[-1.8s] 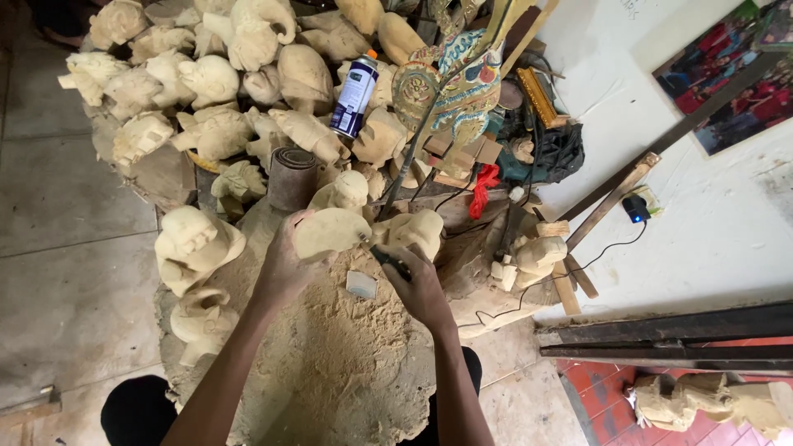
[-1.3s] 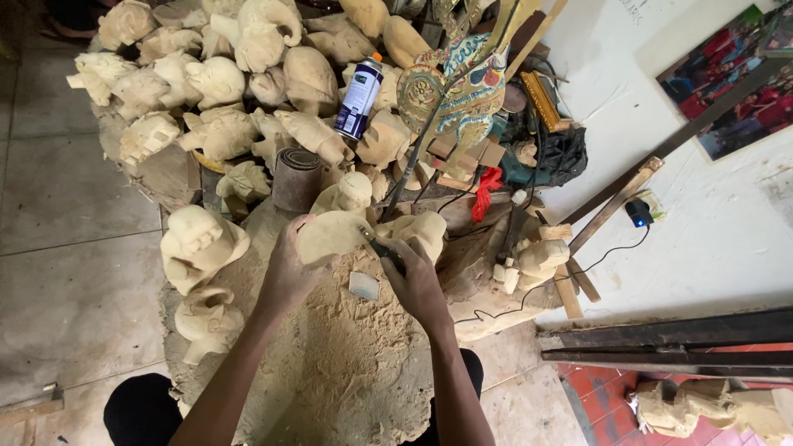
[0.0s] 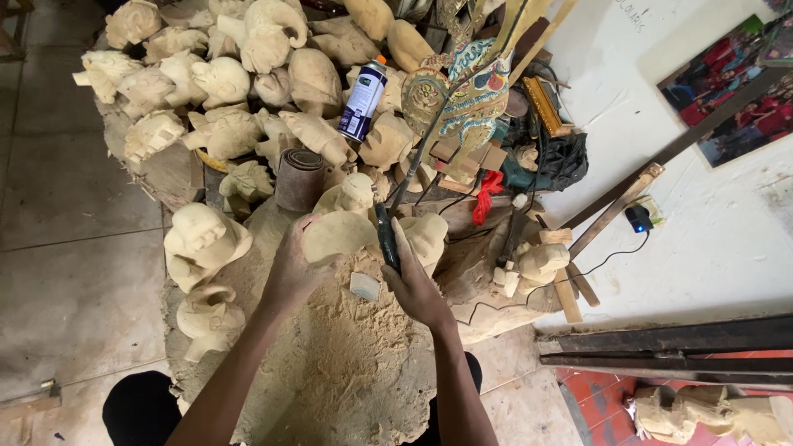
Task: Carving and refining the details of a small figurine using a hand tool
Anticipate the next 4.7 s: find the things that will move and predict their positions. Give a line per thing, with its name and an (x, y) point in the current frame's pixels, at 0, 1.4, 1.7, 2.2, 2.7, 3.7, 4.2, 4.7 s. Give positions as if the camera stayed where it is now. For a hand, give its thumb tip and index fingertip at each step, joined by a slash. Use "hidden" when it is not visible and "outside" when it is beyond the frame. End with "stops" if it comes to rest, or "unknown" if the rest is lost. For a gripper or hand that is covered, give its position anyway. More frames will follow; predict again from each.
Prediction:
black corded rotary carving tool: (387, 238) (376, 254) (374, 248) (372, 251) (377, 251) (387, 260) stops
left hand: (342, 260)/(317, 218) (350, 268)/(327, 203) (355, 269)/(337, 216) (360, 269)/(339, 218) (362, 271)/(341, 217) (356, 270)/(343, 211) (360, 292)/(342, 209) (346, 291)/(336, 211)
right hand: (385, 268)/(394, 218) (374, 271)/(374, 238) (376, 265)/(375, 228) (369, 265)/(365, 232) (376, 266)/(373, 236) (378, 275)/(377, 244) (383, 275)/(377, 248) (378, 271)/(373, 245)

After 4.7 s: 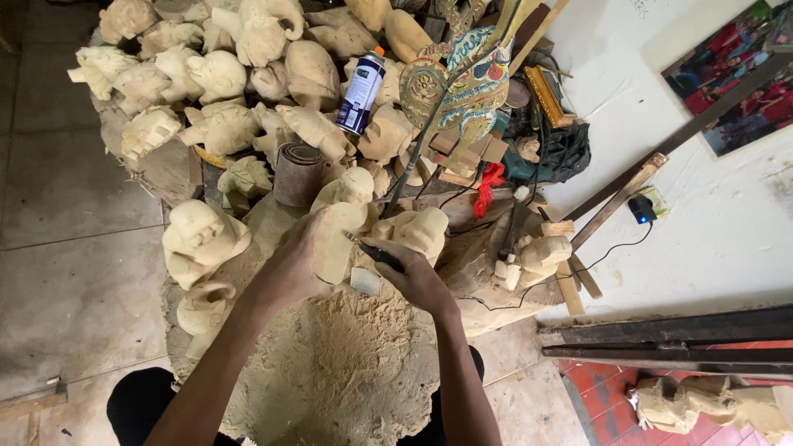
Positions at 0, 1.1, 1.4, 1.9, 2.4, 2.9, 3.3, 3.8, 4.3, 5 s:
left hand: (343, 287)/(331, 207) (352, 278)/(337, 195) (353, 282)/(337, 196) (349, 276)/(334, 196) (344, 279)/(330, 201) (340, 280)/(329, 200) (343, 280)/(325, 202) (349, 281)/(328, 199) (350, 284)/(328, 204) (331, 241)/(331, 214)

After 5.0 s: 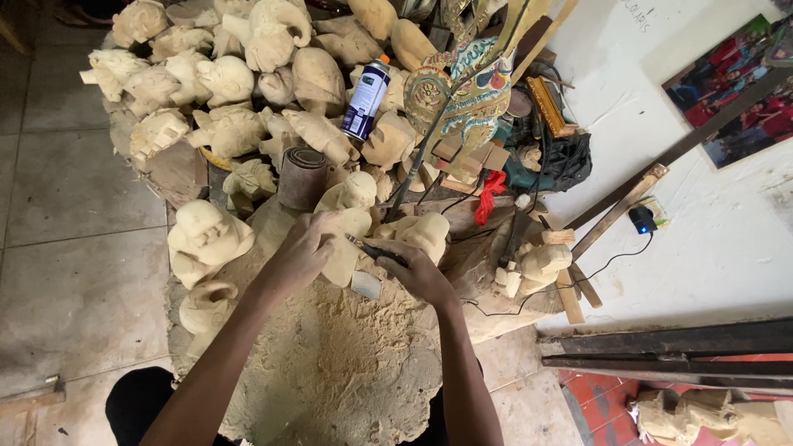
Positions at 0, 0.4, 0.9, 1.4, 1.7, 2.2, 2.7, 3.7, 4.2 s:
black corded rotary carving tool: (383, 254) (378, 260) (375, 267) (379, 276) (383, 269) (376, 276) (372, 271) (362, 266) (368, 274)
left hand: (334, 244)/(335, 217) (330, 234)/(344, 209) (325, 234)/(342, 213) stops
right hand: (379, 261)/(371, 243) (372, 266)/(363, 247) (372, 274)/(360, 260) (374, 280)/(361, 268) (373, 274)/(362, 261) (371, 283)/(359, 270) (367, 276)/(357, 261) (360, 270)/(349, 260) (363, 277)/(353, 265)

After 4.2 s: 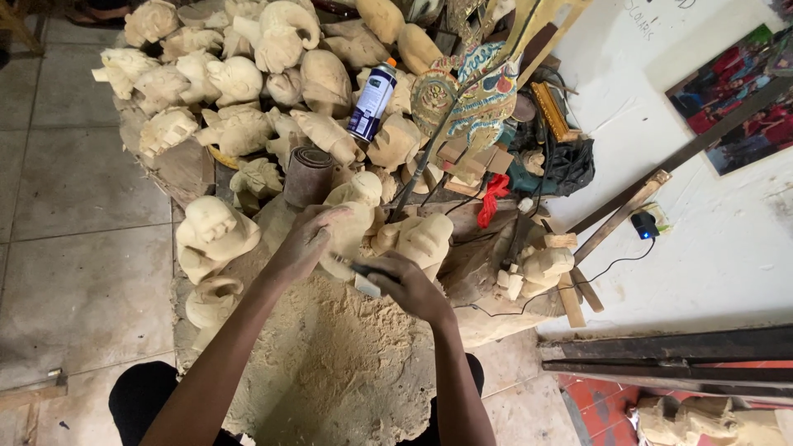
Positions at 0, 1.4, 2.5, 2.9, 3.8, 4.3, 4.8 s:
black corded rotary carving tool: (373, 273) (379, 268) (383, 261) (381, 264) (374, 271) (371, 281) (363, 293)
right hand: (369, 276)/(358, 263) (375, 270)/(370, 252) (378, 264)/(375, 246) (375, 267)/(371, 247) (371, 274)/(365, 255) (365, 284)/(358, 268) (358, 296)/(351, 278)

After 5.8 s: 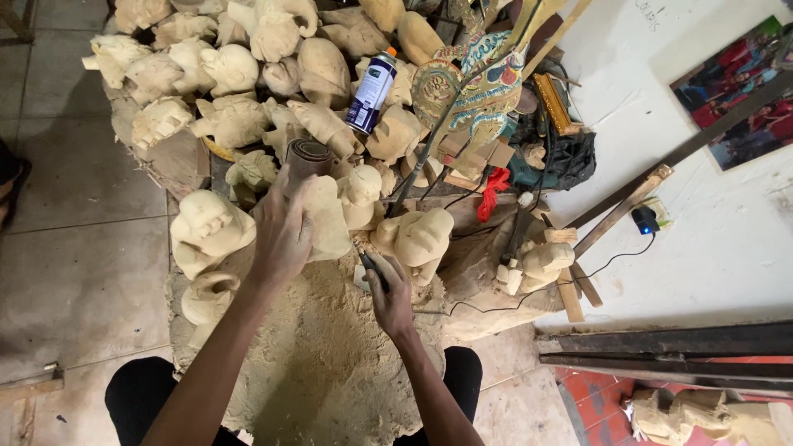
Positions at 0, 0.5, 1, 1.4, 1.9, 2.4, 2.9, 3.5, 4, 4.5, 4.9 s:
black corded rotary carving tool: (372, 266) (373, 269) (378, 263) (384, 253) (380, 251) (382, 249) (387, 256) (385, 258) (385, 259) (369, 263) (370, 260)
left hand: (305, 216)/(310, 175) (328, 222)/(347, 205) (349, 250)/(332, 195) (344, 246)/(330, 196) stops
right hand: (364, 269)/(362, 250) (367, 271)/(367, 251) (370, 264)/(368, 246) (378, 259)/(370, 241) (372, 254)/(364, 243) (378, 254)/(370, 244) (378, 259)/(373, 248) (376, 259)/(370, 250) (378, 263)/(372, 253) (363, 264)/(356, 254) (364, 263)/(356, 252)

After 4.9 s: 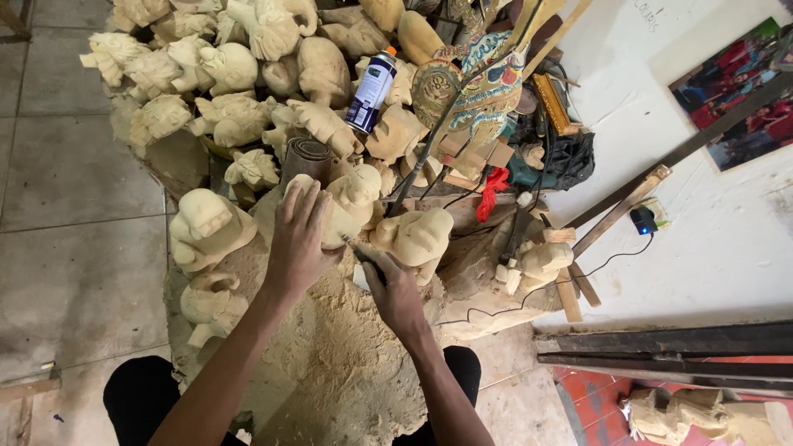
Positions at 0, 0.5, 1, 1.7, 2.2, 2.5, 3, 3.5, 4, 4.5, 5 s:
pale wooden figurine with flat base: (322, 217) (326, 218) (327, 217) (328, 218) (330, 219) (327, 220) (324, 220) (330, 232) stops
black corded rotary carving tool: (368, 260) (378, 251) (384, 250) (384, 242) (388, 242) (384, 244) (380, 249) (378, 245) (380, 227) (381, 244) (384, 249)
left hand: (339, 247)/(327, 196) (342, 247)/(330, 197) (339, 250)/(332, 197) (340, 248)/(333, 198) (349, 252)/(333, 200) (362, 260)/(336, 203) (359, 251)/(329, 190) (354, 271)/(331, 193) (351, 282)/(336, 202) (349, 281)/(332, 198) (344, 280)/(331, 196)
right hand: (362, 263)/(354, 252) (376, 253)/(369, 239) (375, 253)/(368, 243) (373, 247)/(364, 235) (377, 245)/(370, 232) (375, 244)/(368, 229) (370, 255)/(367, 246) (369, 246)/(362, 235) (375, 231)/(368, 219) (371, 251)/(362, 239) (373, 255)/(364, 247)

